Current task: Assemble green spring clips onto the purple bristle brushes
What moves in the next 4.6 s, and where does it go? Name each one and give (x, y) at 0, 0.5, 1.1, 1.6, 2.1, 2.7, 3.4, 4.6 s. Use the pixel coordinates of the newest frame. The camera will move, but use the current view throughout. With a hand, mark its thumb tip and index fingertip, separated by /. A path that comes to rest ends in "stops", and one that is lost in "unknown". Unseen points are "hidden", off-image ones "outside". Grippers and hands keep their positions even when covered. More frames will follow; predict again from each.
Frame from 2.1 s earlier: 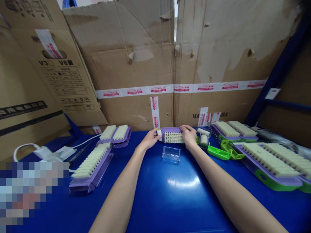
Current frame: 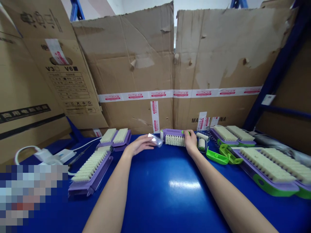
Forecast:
purple bristle brush: (121, 138) (121, 138) (121, 138) (121, 138) (121, 138) (121, 138) (119, 139) (176, 128)
white roller: (162, 135) (161, 136) (158, 140) (159, 137) (164, 127) (167, 126) (171, 120) (171, 116)
clear plastic cover: (155, 140) (158, 137) (158, 140) (158, 137) (163, 127) (167, 125) (171, 119) (171, 115)
left hand: (154, 138)/(156, 139) (160, 137)/(160, 131) (161, 138)/(161, 131) (162, 134)/(163, 128) (166, 121)/(166, 116) (176, 128)/(169, 118) (134, 133)/(127, 131) (175, 122)/(170, 119)

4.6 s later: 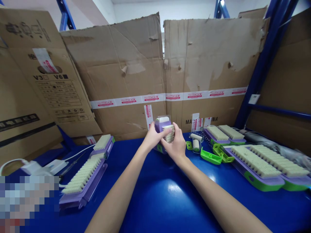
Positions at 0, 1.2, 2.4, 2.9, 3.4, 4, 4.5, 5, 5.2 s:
purple bristle brush: (162, 138) (131, 152) (111, 151) (109, 149) (114, 147) stops
purple bristle brush: (167, 132) (161, 139) (164, 144) (166, 144) (167, 145) (163, 144) (161, 142) (165, 141) (166, 140)
left hand: (167, 126)/(163, 123) (143, 145)/(133, 138) (123, 141)/(118, 136) (123, 140)/(119, 138) (150, 143)/(150, 138) (159, 152)/(163, 141) (155, 147)/(161, 138) (159, 147)/(164, 140) (166, 153)/(166, 141)
right hand: (162, 136)/(173, 122) (162, 147)/(158, 137) (159, 145)/(161, 136) (162, 145)/(161, 137) (172, 135)/(172, 131) (170, 135)/(169, 133) (168, 136)/(168, 133) (169, 137)/(172, 134) (171, 136)/(174, 134)

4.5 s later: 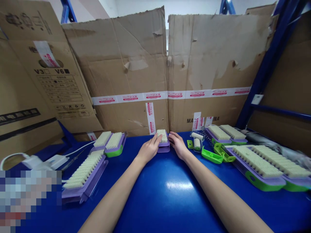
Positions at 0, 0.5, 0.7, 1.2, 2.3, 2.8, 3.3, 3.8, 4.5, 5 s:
purple bristle brush: (163, 140) (167, 139) (167, 138) (168, 139) (167, 147) (164, 142) (162, 142) (161, 141) stops
left hand: (155, 145)/(162, 136) (160, 145)/(165, 138) (167, 151)/(167, 138) (166, 156)/(168, 139) (165, 155)/(164, 140) (164, 152)/(160, 134) (163, 150)/(158, 136) (162, 147)/(157, 136) (160, 145)/(151, 135) (160, 144)/(151, 135)
right hand: (169, 134)/(169, 131) (170, 135)/(173, 132) (172, 134)/(176, 132) (175, 132)/(171, 132) (168, 140)/(163, 137) (174, 131)/(171, 132) (175, 131)/(173, 131) (178, 131)/(174, 131) (175, 135)/(174, 134) (181, 137)/(183, 131)

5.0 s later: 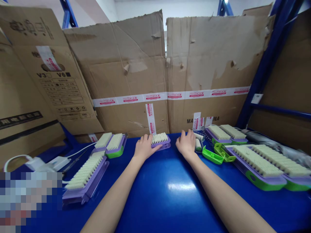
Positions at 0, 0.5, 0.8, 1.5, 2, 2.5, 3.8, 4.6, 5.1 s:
purple bristle brush: (160, 140) (160, 141) (159, 141) (159, 141) (161, 139) (160, 141) (164, 138) (161, 134) (161, 136)
green plastic end cap: (212, 156) (203, 148) (198, 143) (187, 133) (175, 130) (167, 135) (172, 137) (168, 130) hidden
left hand: (160, 145)/(151, 136) (160, 145)/(152, 136) (160, 145)/(152, 136) (164, 144)/(156, 132) (158, 146)/(160, 133) (158, 147)/(159, 133) (165, 146)/(165, 132) (166, 142)/(154, 128) (163, 143)/(152, 131)
right hand: (181, 137)/(183, 131) (189, 135)/(190, 133) (206, 151)/(199, 137) (185, 131)/(188, 131) (177, 130)/(181, 131) (170, 139)/(168, 131) (172, 137)/(168, 132) (165, 140)/(172, 124) (167, 138)/(170, 133)

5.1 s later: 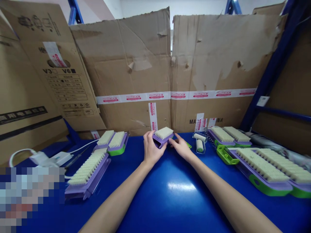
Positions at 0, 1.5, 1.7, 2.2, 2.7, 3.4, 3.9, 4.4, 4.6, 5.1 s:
purple bristle brush: (163, 136) (160, 135) (158, 135) (156, 135) stops
left hand: (165, 142)/(155, 130) (158, 147)/(162, 144) (157, 147)/(161, 143) (161, 146)/(162, 143) unknown
right hand: (169, 138)/(172, 133) (172, 145)/(171, 139) (175, 145)/(174, 140) (182, 143)/(184, 141) (191, 140)/(194, 138) (190, 136)/(192, 136) (198, 133)/(204, 136) (197, 135)/(201, 138) (196, 134)/(201, 137) (198, 134)/(200, 134)

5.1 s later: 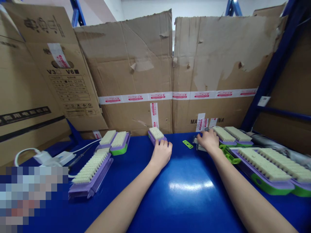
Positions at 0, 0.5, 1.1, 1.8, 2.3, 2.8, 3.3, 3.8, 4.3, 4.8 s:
small flat green clip: (188, 144) (188, 144) (188, 144) hidden hidden (176, 151) (177, 151) (176, 150) (174, 148) (177, 150)
metal coil spring: hidden (190, 132) (176, 145) (174, 143) (181, 135) (176, 137) (185, 134) (184, 132) (182, 135) (185, 140)
left hand: (170, 149)/(169, 144) (169, 148)/(168, 143) (164, 143)/(160, 143) (169, 146)/(170, 143) (171, 148)/(171, 139) (173, 152)/(173, 149) (173, 152)/(172, 154) (174, 152)/(173, 148) (175, 148)/(172, 145) (173, 146)/(172, 146)
right hand: (199, 134)/(202, 134) (194, 131)/(190, 127) (185, 133)/(183, 133) (177, 134)/(175, 135) (187, 140)/(185, 137) (177, 141)/(173, 140) (180, 133)/(179, 139) (180, 133)/(177, 137) (176, 137)/(175, 139) (174, 140)/(177, 140)

